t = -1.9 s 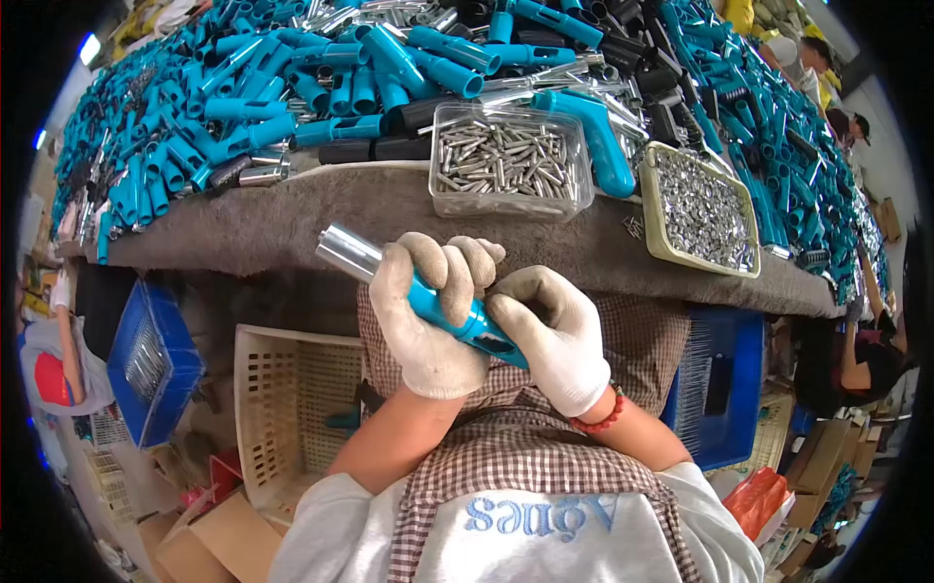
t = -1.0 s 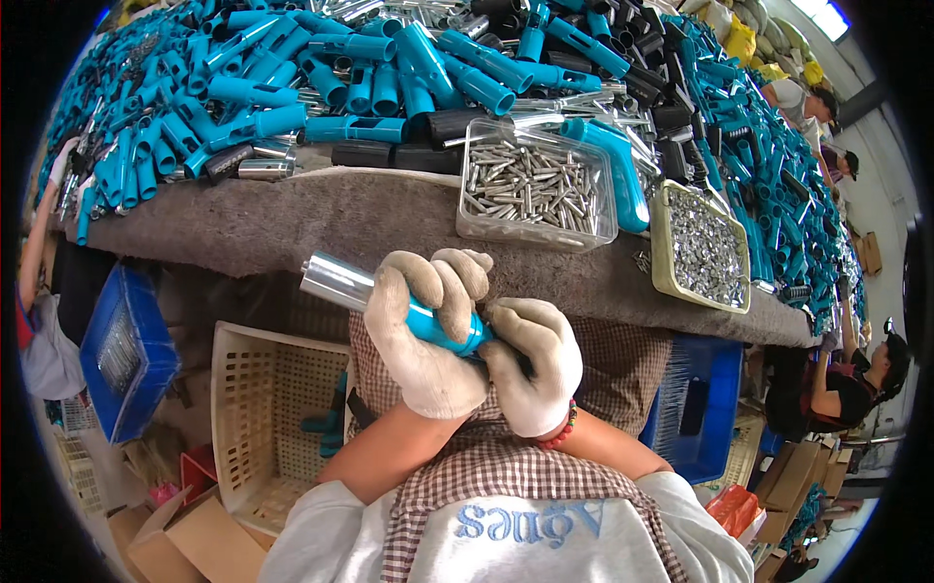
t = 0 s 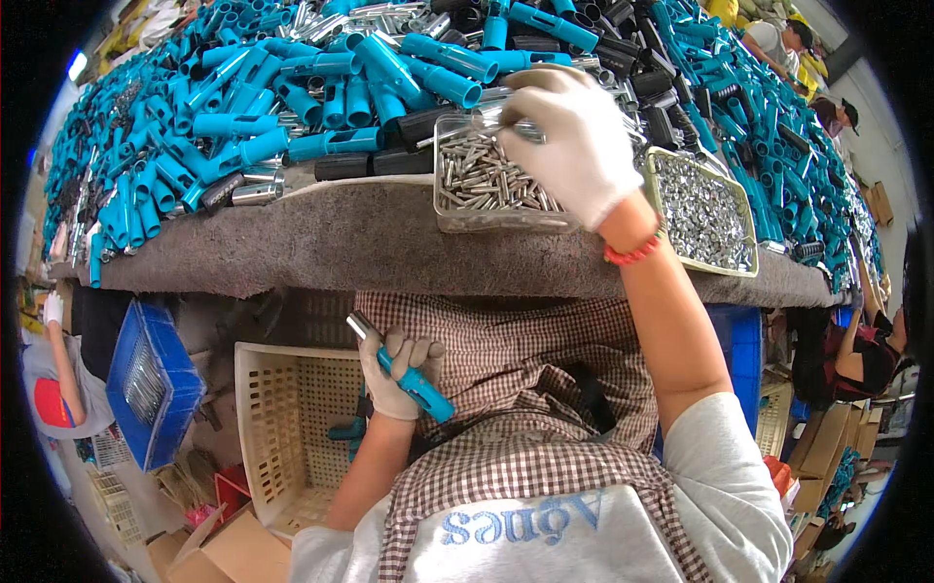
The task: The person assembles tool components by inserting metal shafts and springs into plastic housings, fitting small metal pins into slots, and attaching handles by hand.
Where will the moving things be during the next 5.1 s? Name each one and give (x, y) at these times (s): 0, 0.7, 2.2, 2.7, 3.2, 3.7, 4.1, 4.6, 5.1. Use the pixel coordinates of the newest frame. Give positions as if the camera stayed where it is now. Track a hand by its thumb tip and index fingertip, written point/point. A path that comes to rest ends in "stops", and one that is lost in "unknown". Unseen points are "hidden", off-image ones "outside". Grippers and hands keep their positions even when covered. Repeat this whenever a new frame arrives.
teal housing with metal barrel: (403, 375) (396, 387) (449, 339) (471, 306) (539, 275) (564, 282) (540, 263) (493, 238) (450, 250)
black plastic grip sleeve: hidden hidden (655, 98) (701, 174) (678, 274) (637, 376) (614, 329) (566, 292) (527, 322)
left hand: (369, 329)/(387, 361) (355, 349)/(373, 379) (386, 273)/(413, 327) (412, 202)/(430, 277) (484, 162)/(501, 253) (515, 186)/(538, 257) (488, 173)/(524, 240) (445, 171)/(490, 199) (410, 191)/(449, 213)
right hand: (509, 127)/(513, 116) (467, 275)/(473, 254) (655, 116)/(671, 96) (715, 208)/(716, 152) (673, 308)/(700, 278) (644, 349)/(631, 289) (618, 374)/(629, 296) (570, 337)/(588, 276) (656, 118)/(661, 115)

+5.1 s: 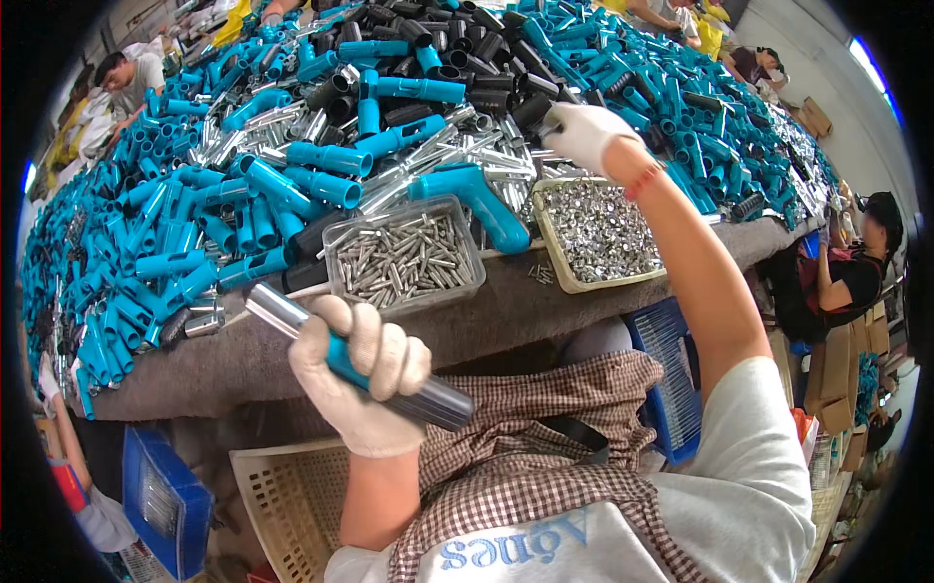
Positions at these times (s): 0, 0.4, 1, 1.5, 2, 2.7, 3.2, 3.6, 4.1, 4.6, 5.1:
teal housing with metal barrel: (347, 359) (318, 359) (280, 340) (294, 350) (274, 359) (329, 352) (380, 401) (350, 348) (421, 462) (421, 453) (448, 463)
black plastic grip sleeve: (430, 401) (397, 394) (333, 328) (348, 347) (322, 352) (387, 360) (481, 421) (427, 378) (460, 442) (437, 444) (472, 454)
long coil spring: hidden (544, 121) (424, 310) (418, 348) (387, 347) hidden hidden hidden hidden hidden hidden
teal pistol-grip handle: (476, 192) (476, 192) (476, 192) (476, 192) (512, 265) (496, 381) (529, 433) (494, 408) (534, 430) (496, 404) (533, 433)
left hand: (303, 317)/(337, 329) (265, 319)/(298, 326) (237, 335)/(269, 315) (238, 341)/(265, 336) (223, 352)/(255, 341) (272, 325)/(296, 329) (296, 427)/(330, 427) (292, 290)/(316, 336) (447, 484)/(454, 439) (450, 452)/(438, 414) (460, 457)/(467, 426)
right hand: (541, 145)/(549, 138) (536, 127)/(536, 120) (434, 316)/(424, 298) (452, 229)/(450, 181) (492, 295)/(502, 216) (495, 402)/(498, 357) (526, 418)/(450, 389) (485, 422)/(473, 356) (547, 447)/(512, 428) (613, 385)/(561, 337) (655, 374)/(581, 324)

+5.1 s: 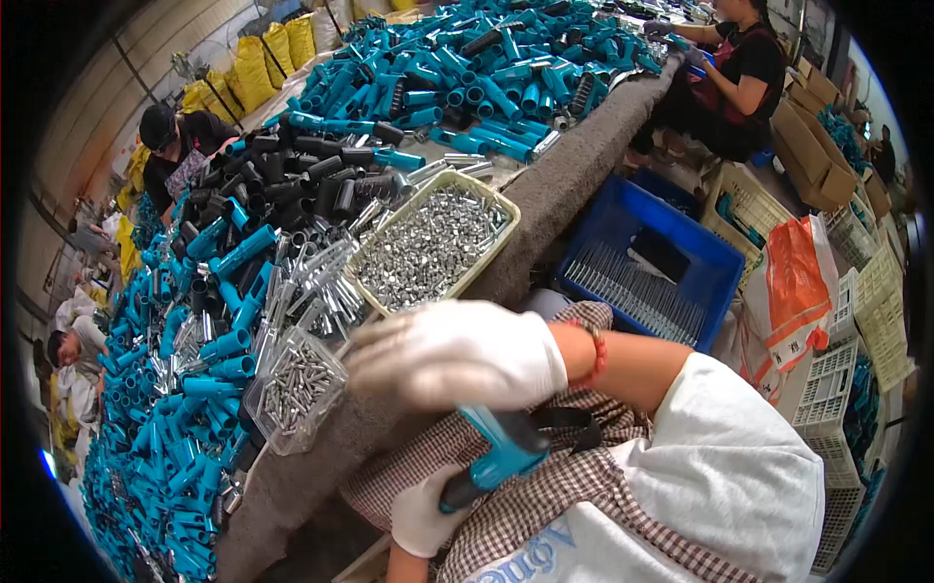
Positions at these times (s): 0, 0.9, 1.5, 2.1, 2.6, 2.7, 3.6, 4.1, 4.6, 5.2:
teal housing with metal barrel: (445, 507) (418, 526) (312, 551) outside hidden hidden hidden hidden hidden hidden
black plastic grip sleeve: (461, 490) (426, 509) (354, 527) hidden hidden hidden hidden hidden hidden hidden
teal pistol-grip handle: (509, 442) (426, 475) (408, 490) outside hidden hidden hidden hidden hidden hidden
slotted metal shaft: hidden hidden hidden hidden hidden hidden (332, 256) (429, 267) (430, 329) (466, 462)
shiny metal tube: hidden hidden hidden hidden hidden hidden hidden (239, 318) (370, 374) (467, 468)
left hand: (454, 496)/(440, 471) (456, 526)/(436, 487) (327, 560)/(304, 552) outside (418, 565)/(408, 567) (381, 556)/(378, 556) (267, 348)/(261, 337) (248, 320)/(238, 306) (342, 396)/(337, 375) (488, 463)/(475, 443)
right hand: (422, 405)/(365, 388) (470, 485)/(414, 466) (432, 516)/(384, 478) (445, 445)/(435, 437) (474, 461)/(469, 448) (474, 460)/(468, 449) (346, 231)/(355, 215) (469, 231)/(465, 228) (489, 288)/(471, 284) (547, 349)/(541, 336)

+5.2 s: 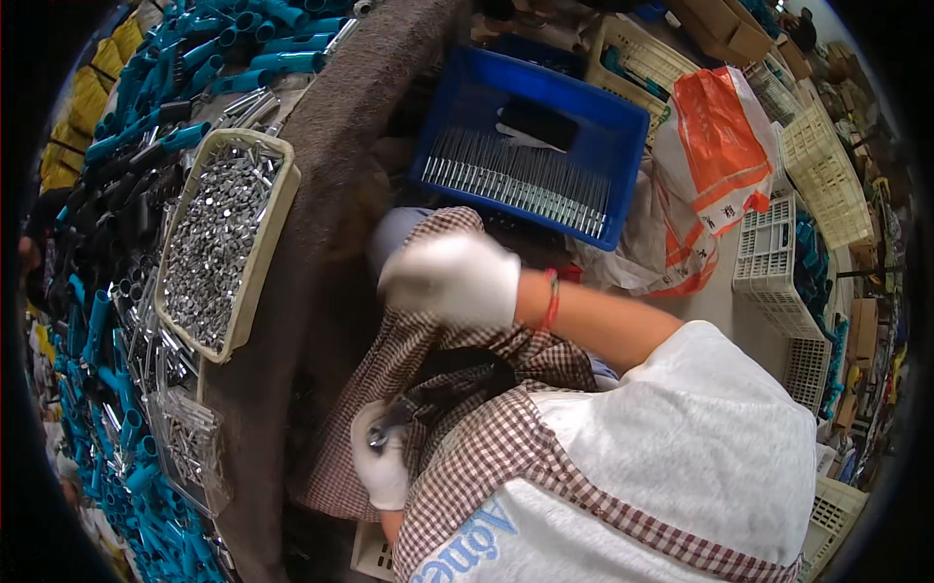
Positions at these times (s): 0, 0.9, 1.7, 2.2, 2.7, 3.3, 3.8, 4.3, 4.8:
slotted metal shaft: (379, 436) (359, 427) (390, 419) (383, 426) (378, 422) (376, 422) (384, 427) (363, 438) (378, 435)
shiny metal tube: (382, 442) (377, 467) (391, 450) (384, 454) (378, 449) (378, 448) (388, 453) (370, 466) (382, 460)
thin metal rod: hidden (500, 139) (371, 360) (374, 389) (376, 395) (374, 392) (380, 399) (356, 408) (377, 396)
short dark coil spring: hidden hidden hidden hidden hidden hidden hidden (202, 282) (373, 383)
left hand: (401, 429)/(380, 410) (368, 448)/(363, 425) (406, 444)/(381, 429) (397, 443)/(379, 437) (390, 441)/(370, 433) (391, 442)/(371, 435) (396, 451)/(382, 446) (376, 462)/(359, 451) (394, 452)/(366, 441)
right hand: (407, 294)/(395, 280) (503, 157)/(505, 140) (363, 379)/(349, 334) (368, 382)/(363, 370) (366, 385)/(369, 389) (360, 355)/(351, 351) (163, 187)/(156, 185) (209, 298)/(186, 254) (378, 393)/(362, 374)

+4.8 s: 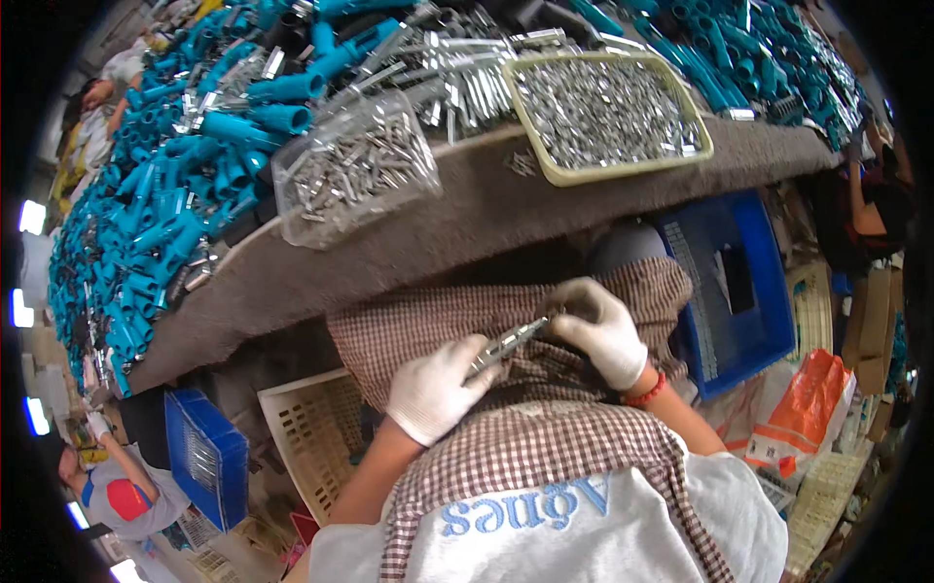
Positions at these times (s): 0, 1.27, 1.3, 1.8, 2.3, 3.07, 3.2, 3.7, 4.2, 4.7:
slotted metal shaft: (499, 348) (472, 352) (466, 353) (494, 361) (481, 379) (518, 364) (505, 360) (476, 344) (463, 323) (479, 329)
shiny metal tube: (476, 367) (447, 375) (441, 376) (468, 378) hidden hidden hidden hidden hidden hidden
short dark coil spring: (555, 313) (495, 337) (487, 337) (510, 352) hidden hidden hidden hidden hidden hidden
teal slotted plastic housing: (355, 48) (293, 51) (300, 79) (559, 332) (531, 361) (498, 371) (483, 368) (468, 354) (455, 333) (458, 346)
small metal pin: hidden hidden hidden hidden hidden hidden hidden (381, 140) (445, 302) (470, 332)
left hand: (497, 372)/(479, 341) (463, 381)/(443, 361) (459, 381)/(440, 358) (489, 386)/(471, 359) (499, 399)/(487, 328) (493, 402)/(484, 350) (487, 395)/(473, 354) (467, 391)/(444, 359) (453, 373)/(428, 330) (468, 374)/(440, 328)
right hand: (554, 324)/(550, 299) (368, 56)/(357, 20) (392, 94)/(371, 51) (589, 338)/(578, 307) (550, 380)/(541, 339) (508, 390)/(510, 352) (497, 375)/(487, 338) (377, 140)/(378, 131) (464, 295)/(450, 279) (485, 338)/(481, 319)

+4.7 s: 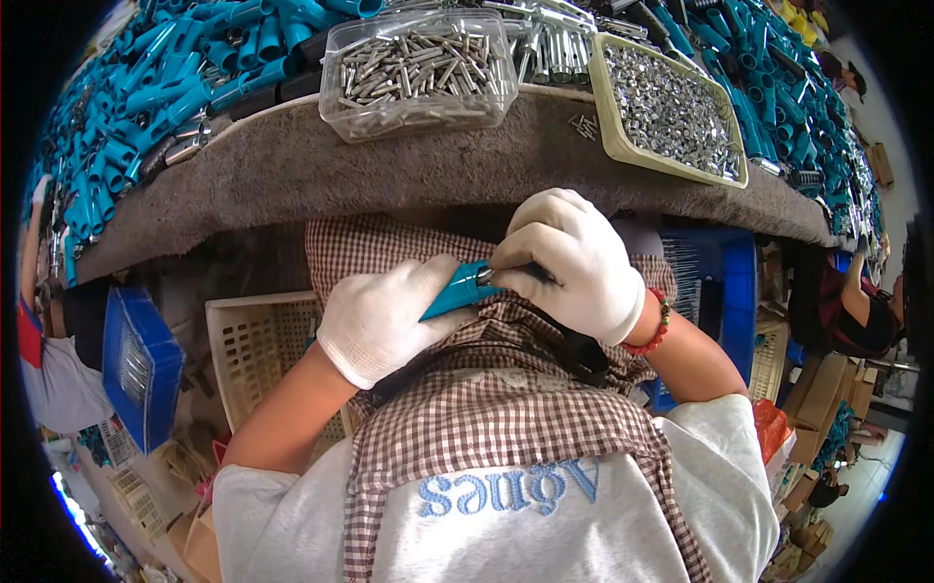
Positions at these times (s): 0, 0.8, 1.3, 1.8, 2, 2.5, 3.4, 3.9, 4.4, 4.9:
slotted metal shaft: (486, 277) (532, 280) (548, 279) hidden hidden hidden (495, 171) (495, 217) (495, 257) hidden
shiny metal tube: hidden hidden hidden (476, 280) (469, 279) (471, 284) (427, 305) hidden hidden hidden
teal slotted plastic housing: (467, 287) (508, 282) (518, 280) (527, 182) (518, 180) (521, 183) (485, 194) (483, 293) (474, 268) (474, 280)
small flat metal piece: hidden hidden hidden hidden hidden (711, 114) (541, 153) hidden hidden hidden
left hand: (460, 322)/(445, 265) (454, 314)/(460, 259) (466, 310)/(490, 254) (492, 221)/(501, 228) (472, 220)/(505, 233) (477, 223)/(508, 238) (421, 226)/(490, 277) (455, 312)/(454, 320) (435, 301)/(436, 248) (431, 316)/(423, 280)
right hand: (501, 284)/(505, 263) (532, 314)/(519, 249) (532, 307)/(531, 265) (694, 127)/(699, 116) (695, 124)/(698, 113) (711, 115)/(708, 97) (559, 216)/(559, 160) (518, 313)/(505, 254) (474, 219)/(504, 281) (471, 223)/(493, 297)

